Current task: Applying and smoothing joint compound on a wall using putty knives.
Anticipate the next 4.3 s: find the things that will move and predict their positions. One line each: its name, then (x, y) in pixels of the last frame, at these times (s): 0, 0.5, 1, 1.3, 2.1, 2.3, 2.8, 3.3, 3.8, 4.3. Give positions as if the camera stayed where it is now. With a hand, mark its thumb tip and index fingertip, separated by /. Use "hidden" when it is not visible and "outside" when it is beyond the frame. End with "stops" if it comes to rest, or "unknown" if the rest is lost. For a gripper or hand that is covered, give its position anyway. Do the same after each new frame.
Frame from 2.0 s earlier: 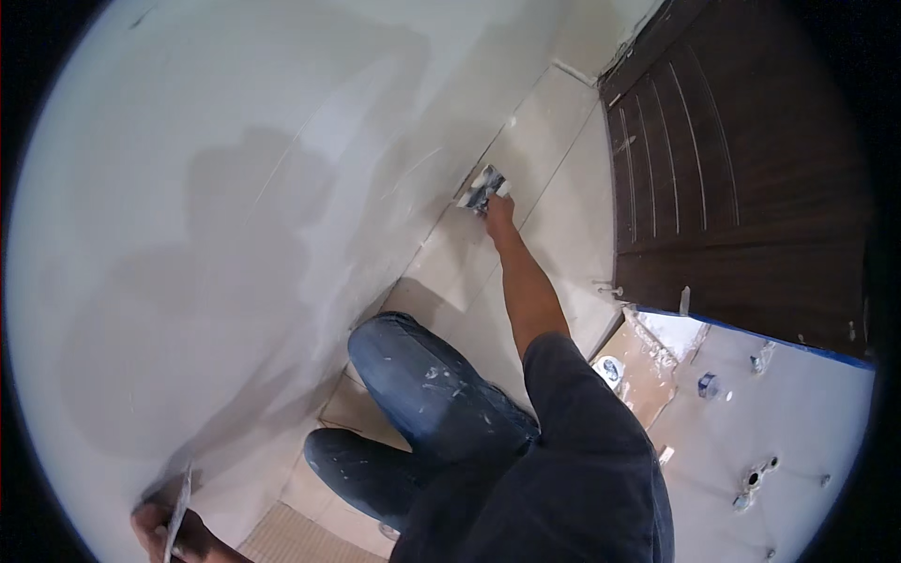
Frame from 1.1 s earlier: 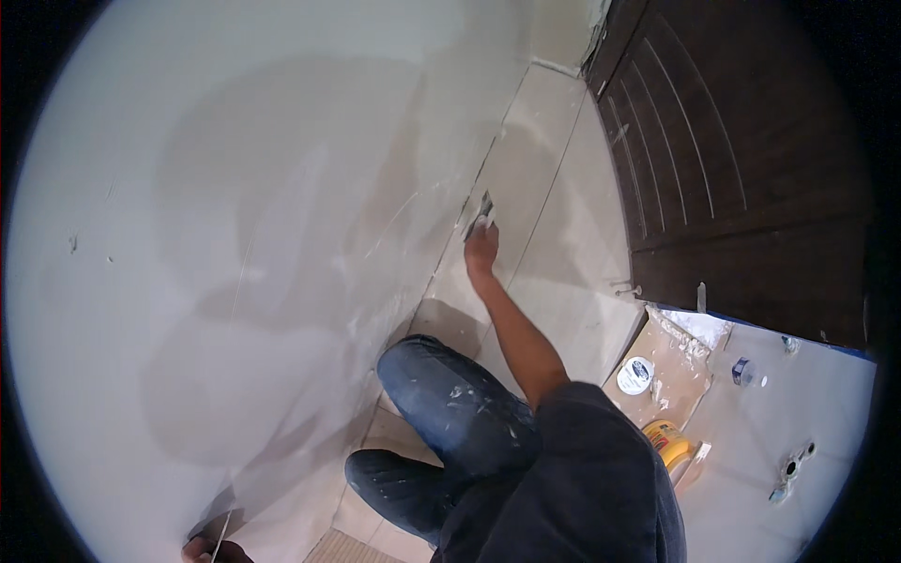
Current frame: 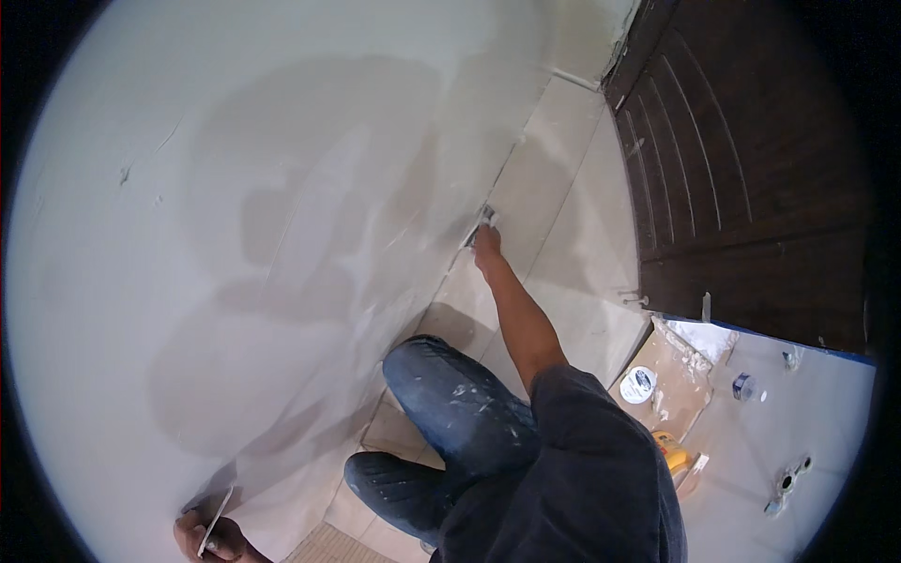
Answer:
steel putty scraper with white grip: (481, 224) (367, 305) (484, 202) (399, 245) (412, 257) (433, 311) (455, 259) (447, 303) (441, 272) (436, 317)
steel putty scraper with white grip: (215, 519) (218, 517) (219, 521) (217, 524) (223, 517) (226, 519) (227, 509) (232, 508) (231, 505) (237, 503)
left hand: (199, 530)/(196, 509) (210, 518)/(208, 517) (210, 548)/(197, 526) (203, 529)/(200, 517) (210, 534)/(201, 522) (210, 533)/(205, 523) (209, 527)/(197, 514) (208, 531)/(208, 518) (209, 529)/(198, 515) (217, 530)/(202, 513)
right hand: (486, 213)/(480, 216) (392, 328)/(386, 293) (485, 197)/(481, 199) (412, 279)/(406, 245) (409, 279)/(419, 251) (432, 319)/(435, 292) (449, 262)/(449, 256) (448, 318)/(454, 301) (437, 273)/(443, 269) (436, 327)/(442, 303)

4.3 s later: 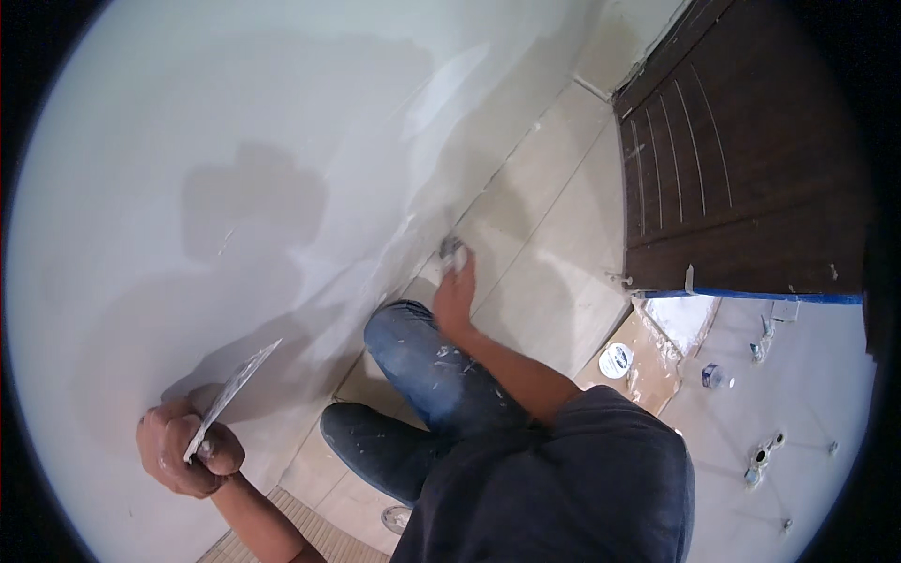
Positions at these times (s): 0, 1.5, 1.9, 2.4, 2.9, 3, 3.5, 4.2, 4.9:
steel putty scraper with white grip: (452, 252) (463, 214) (367, 248) (509, 0) (541, 70) (552, 25) (375, 191) (363, 142) (418, 179)
steel putty scraper with white grip: (231, 397) (219, 404) (227, 374) (236, 360) (239, 357) (240, 355) (241, 355) (246, 358) (244, 378)
left hand: (195, 434)/(177, 409) (190, 428)/(178, 412) (195, 412)/(175, 385) (194, 389)/(189, 383) (194, 390)/(189, 380) (194, 385)/(189, 375) (197, 388)/(191, 378) (208, 384)/(198, 382) (209, 400)/(199, 400)
right hand: (451, 261)/(459, 240) (464, 213)/(461, 213) (374, 285)/(376, 247) (495, 29)/(521, 6) (547, 93)/(544, 79) (558, 41)/(558, 27) (400, 223)/(381, 183) (383, 191)/(380, 138) (462, 202)/(457, 172)

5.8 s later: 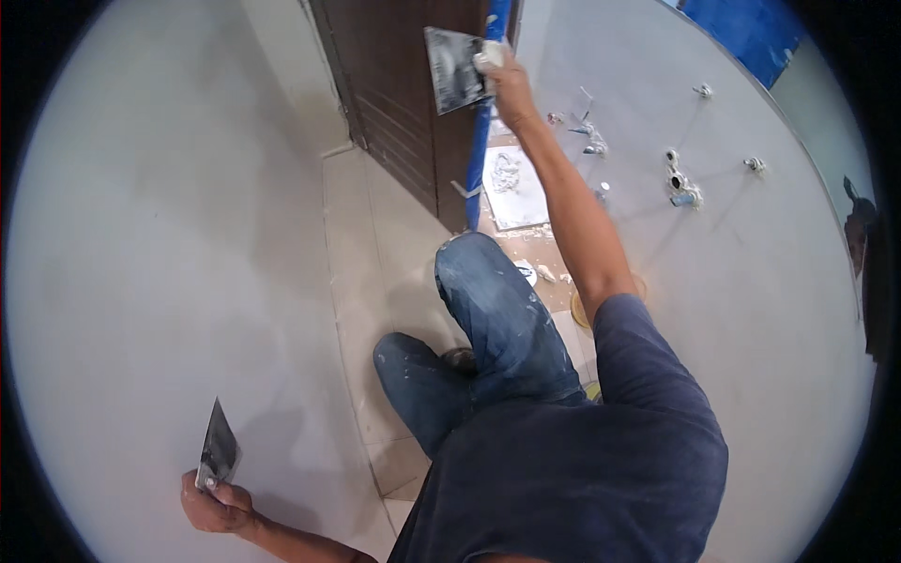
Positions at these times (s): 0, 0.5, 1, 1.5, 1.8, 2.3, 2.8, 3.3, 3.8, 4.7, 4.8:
steel putty scraper with white grip: (460, 69) (387, 101) (481, 117) (524, 187) (517, 188) (520, 187) (534, 187) (536, 211) (527, 188) (521, 162) (522, 162)
steel putty scraper with white grip: (217, 449) (235, 481) (281, 253) (312, 242) (284, 277) (262, 305) (308, 243) (310, 239) (308, 240) (281, 271) (281, 270)
dark wooden door with blue tarp on one side: (422, 91) (431, 108) (312, 172) (280, 195) (273, 212) (270, 228) (283, 216) (283, 207) (277, 211) (270, 222) (270, 222)
left hand: (203, 479)/(192, 467) (199, 485)/(195, 458) (277, 212)/(287, 225) (284, 228)/(282, 213) (258, 260)/(259, 247) (230, 278)/(233, 267) (289, 228)/(284, 217) (289, 227)/(289, 218) (286, 230)/(290, 221) (257, 266)/(259, 246) (258, 265)/(259, 245)
right hand: (478, 57)/(479, 42) (399, 94)/(402, 68) (500, 118)/(491, 110) (534, 188)/(528, 181) (528, 189)/(519, 187) (530, 187)/(522, 187) (545, 188)/(532, 184) (540, 208)/(537, 206) (528, 186)/(528, 181) (528, 162)/(526, 160) (527, 162)/(525, 162)

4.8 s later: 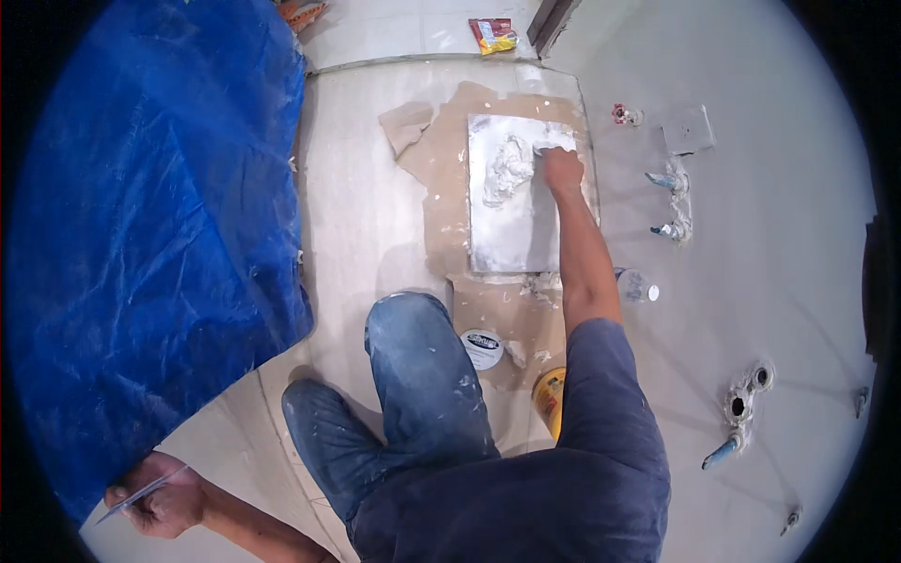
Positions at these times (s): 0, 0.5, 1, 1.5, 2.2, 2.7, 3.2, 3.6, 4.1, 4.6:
steel putty scraper with white grip: (546, 152) (563, 156) (547, 160) (565, 220) (534, 203) (586, 172) (445, 406) (284, 562) (259, 499) (256, 477)
steel putty scraper with white grip: (142, 493) (149, 495) (153, 501) (149, 496) (157, 491) (164, 459) (220, 475) (245, 480) (232, 489) (222, 485)
dark wooden door with blue tarp on one side: (160, 228) (169, 231) (177, 235) (173, 247) (146, 260) (65, 329) hidden hidden hidden hidden
left hand: (125, 503)/(114, 485) (126, 505)/(115, 487) (119, 508)/(110, 492) (124, 504)/(118, 486) (126, 499)/(120, 481) (139, 481)/(122, 455) (197, 490)/(175, 455) (239, 492)/(231, 477) (223, 493)/(218, 486) (216, 492)/(210, 482)
right hand: (554, 157)/(551, 152) (577, 163)/(564, 147) (563, 166)/(547, 157) (570, 212)/(567, 202) (540, 195)/(540, 185) (595, 178)/(599, 164) (493, 455)/(490, 364) (300, 553)/outside (302, 506)/(251, 507) (293, 490)/(257, 483)

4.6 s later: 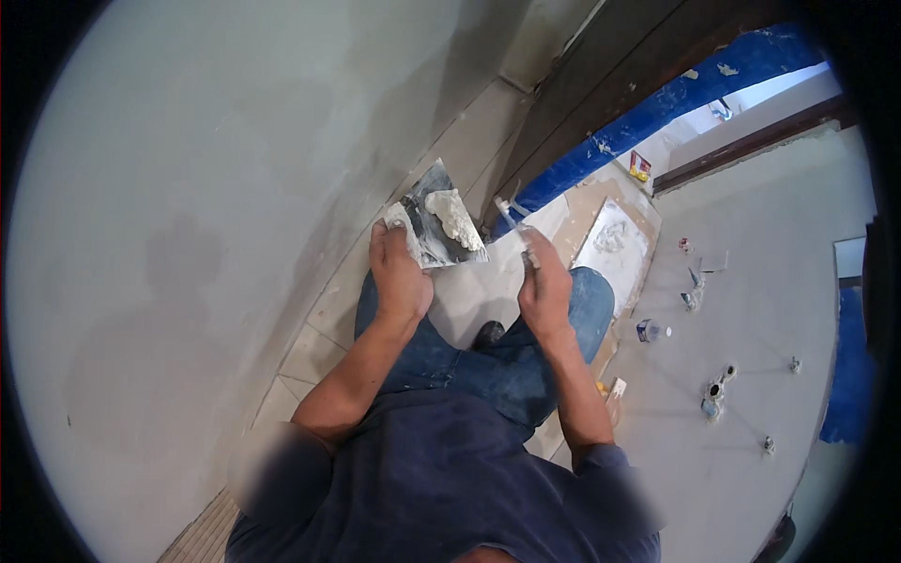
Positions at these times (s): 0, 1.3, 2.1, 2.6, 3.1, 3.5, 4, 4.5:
steel putty scraper with white grip: (514, 229) (503, 223) (465, 219) (421, 250) (446, 258) (459, 236) (471, 271) (488, 254)
steel putty scraper with white grip: (436, 220) (425, 225) (434, 222) (423, 225) (412, 227) (397, 239) (430, 287) (391, 246)
left hand: (404, 223)/(411, 211) (388, 228)/(393, 214) (434, 178)/(434, 179) (419, 183)/(415, 183) (389, 226)/(396, 215) (366, 232)/(377, 220) (406, 258)/(420, 241) (362, 214)/(379, 201)
right hand: (529, 259)/(523, 230) (511, 251)/(509, 228) (482, 226)/(474, 207) (441, 239)/(428, 231) (468, 277)/(451, 252) (483, 265)/(464, 242) (487, 240)/(470, 224) (528, 263)/(510, 249)

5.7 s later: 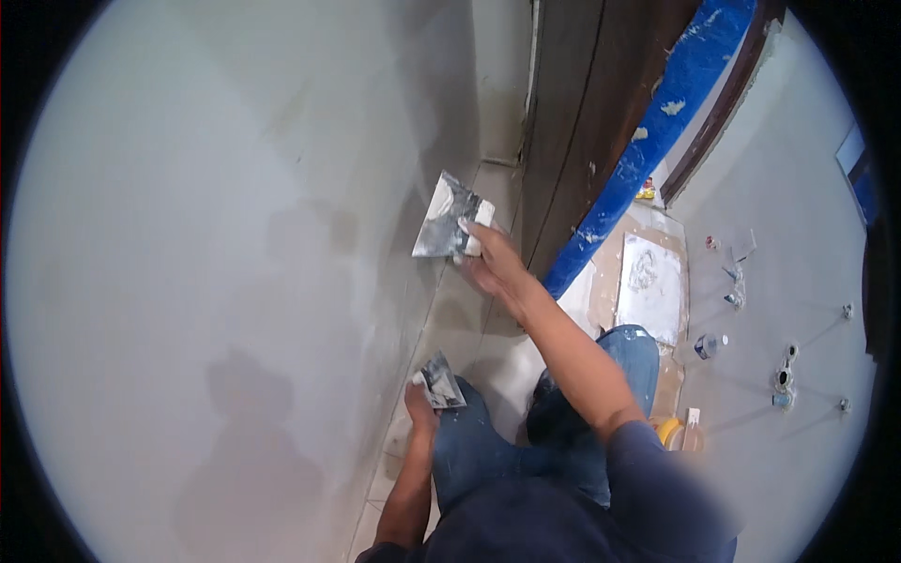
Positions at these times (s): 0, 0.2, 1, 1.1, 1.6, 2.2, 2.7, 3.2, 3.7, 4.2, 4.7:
steel putty scraper with white grip: (452, 220) (459, 175) (436, 80) (418, 41) (408, 5) (439, 205) (453, 171) (384, 58) (393, 15) (426, 202) (444, 198)
dark wooden door with blue tarp on one side: (619, 127) (630, 115) (645, 88) (636, 83) stops
right hand: (463, 219)/(457, 211) (464, 169)/(464, 168) (438, 69)/(441, 74) (416, 34)/(421, 42) (429, 14)/outside (444, 203)/(441, 188) (457, 158)/(454, 160) (384, 81)/(386, 62) (420, 28)/(399, 4) (424, 210)/(424, 189) (449, 184)/(445, 186)

